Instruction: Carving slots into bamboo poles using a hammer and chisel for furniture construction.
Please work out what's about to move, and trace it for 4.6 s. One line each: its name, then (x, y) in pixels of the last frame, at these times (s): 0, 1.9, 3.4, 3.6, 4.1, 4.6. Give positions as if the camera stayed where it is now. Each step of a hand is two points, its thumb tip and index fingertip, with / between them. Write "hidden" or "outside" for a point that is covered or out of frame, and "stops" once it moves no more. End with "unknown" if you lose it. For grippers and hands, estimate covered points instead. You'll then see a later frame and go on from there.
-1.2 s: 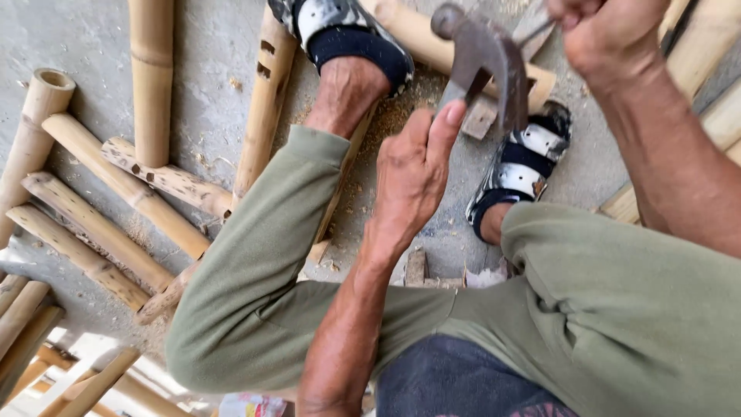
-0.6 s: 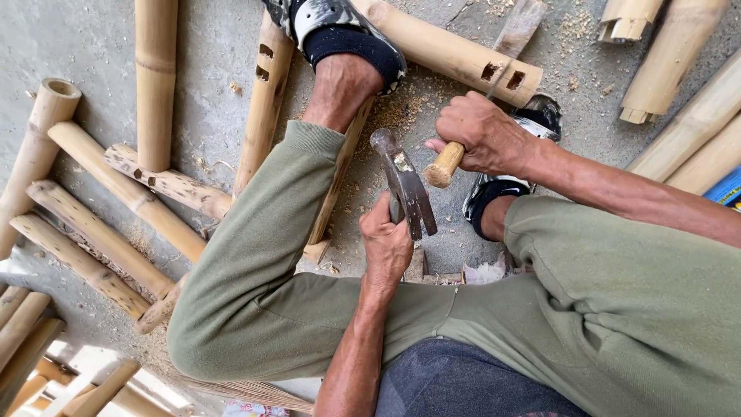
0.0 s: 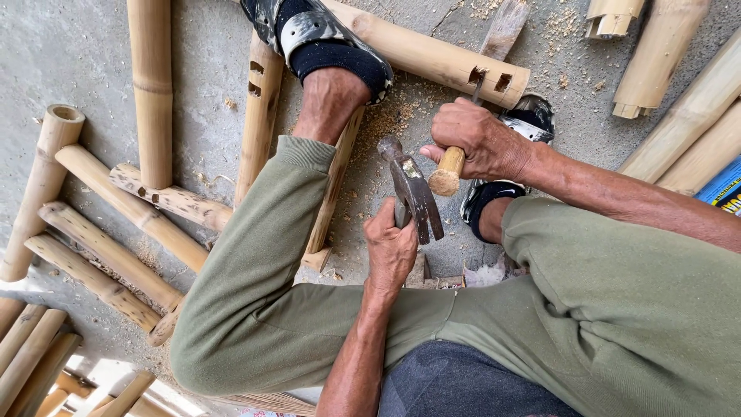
claw hammer: (409, 199) (407, 174) (419, 150) (468, 114) (466, 121) (378, 169)
wooden-handled chisel: (459, 141) hidden (504, 43) (496, 47) (480, 57) (460, 69)
left hand: (418, 206)/(408, 218) (411, 195)/(402, 219) (420, 179)/(419, 189) (493, 134)/(450, 130) (466, 137)/(440, 146) (374, 187)/(381, 206)

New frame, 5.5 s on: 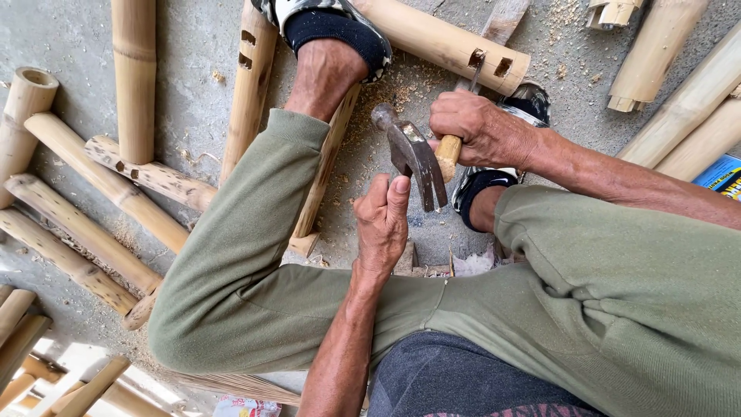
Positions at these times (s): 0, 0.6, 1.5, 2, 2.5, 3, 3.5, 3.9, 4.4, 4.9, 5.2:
claw hammer: (409, 164) (416, 166) (461, 123) (452, 123) (423, 152) (430, 151) (435, 149) (439, 137) (494, 93) (451, 86) (452, 85)
wooden-handled chisel: (459, 125) (460, 122) hidden hidden hidden (538, 25) (533, 27) (532, 30) (550, 27) (568, 24) (573, 21)
left hand: (404, 181)/(399, 203) (411, 182)/(406, 204) (462, 150)/(439, 147) (447, 150)/(428, 169) (419, 177)/(411, 198) (426, 177)/(416, 200) (429, 176)/(417, 200) (436, 163)/(432, 174) (516, 101)/(462, 110) (455, 113)/(444, 111) (458, 111)/(447, 107)
right hand: (427, 152)/(449, 138) (431, 145)/(454, 131) (438, 82)/(460, 79) (453, 80)/(461, 76) unknown

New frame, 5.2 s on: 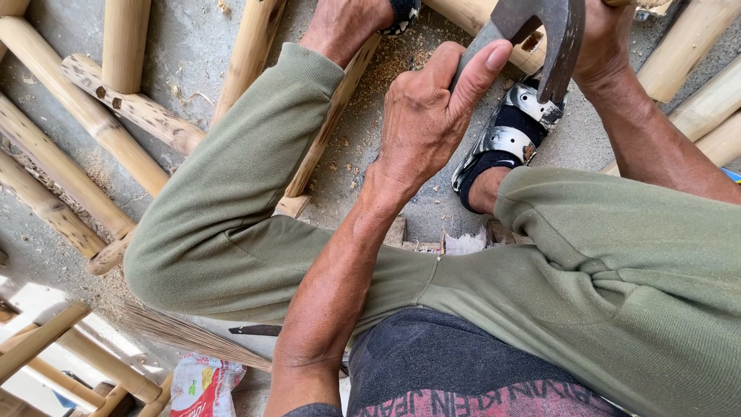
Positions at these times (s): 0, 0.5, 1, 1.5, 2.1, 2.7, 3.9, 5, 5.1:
claw hammer: (496, 35) (506, 36) (537, 23) (532, 52) (405, 127) (429, 133) (447, 142) (437, 137) (437, 136)
wooden-handled chisel: (610, 2) hidden hidden hidden (465, 87) (477, 80) (488, 102) (489, 90) (492, 89)
left hand: (499, 63)/(482, 63) (511, 60)/(492, 61) (571, 49)/(511, 40) (553, 77)/(492, 78) (404, 143)/(394, 169) (429, 147)/(407, 174) (455, 161)/(437, 157) (437, 150)/(426, 162) (437, 151)/(425, 164)
right hand: (550, 33)/(556, 27) (544, 12)/(562, 11) (536, 13)/(549, 29) (512, 29)/(524, 33) (427, 94)/(462, 92) (443, 81)/(475, 85) (460, 89)/(482, 95) (447, 110)/(477, 101) (448, 107)/(477, 97)

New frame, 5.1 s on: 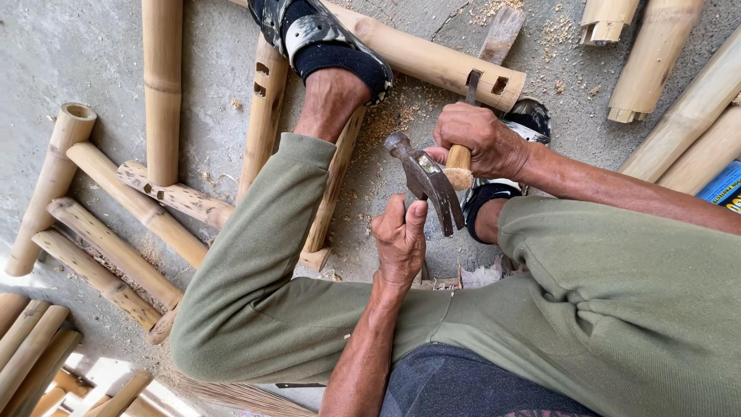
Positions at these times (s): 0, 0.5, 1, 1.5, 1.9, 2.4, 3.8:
claw hammer: (423, 188) (422, 187) (440, 146) (447, 154) (424, 165) (364, 182) (433, 192)
wooden-handled chisel: (463, 139) (466, 140) hidden hidden hidden (436, 124) (455, 126)
left hand: (422, 202)/(418, 213) (422, 201)/(418, 210) (446, 169)/(435, 164) (469, 166)/(437, 167) (419, 191)/(421, 188) (361, 192)/(376, 197) (442, 213)/(421, 202)
right hand: (427, 160)/(451, 148) (427, 156)/(450, 147) (435, 127)/(444, 115) (461, 108)/(474, 103) (429, 152)/(439, 127) (402, 146)/(432, 136) (429, 132)/(451, 133)

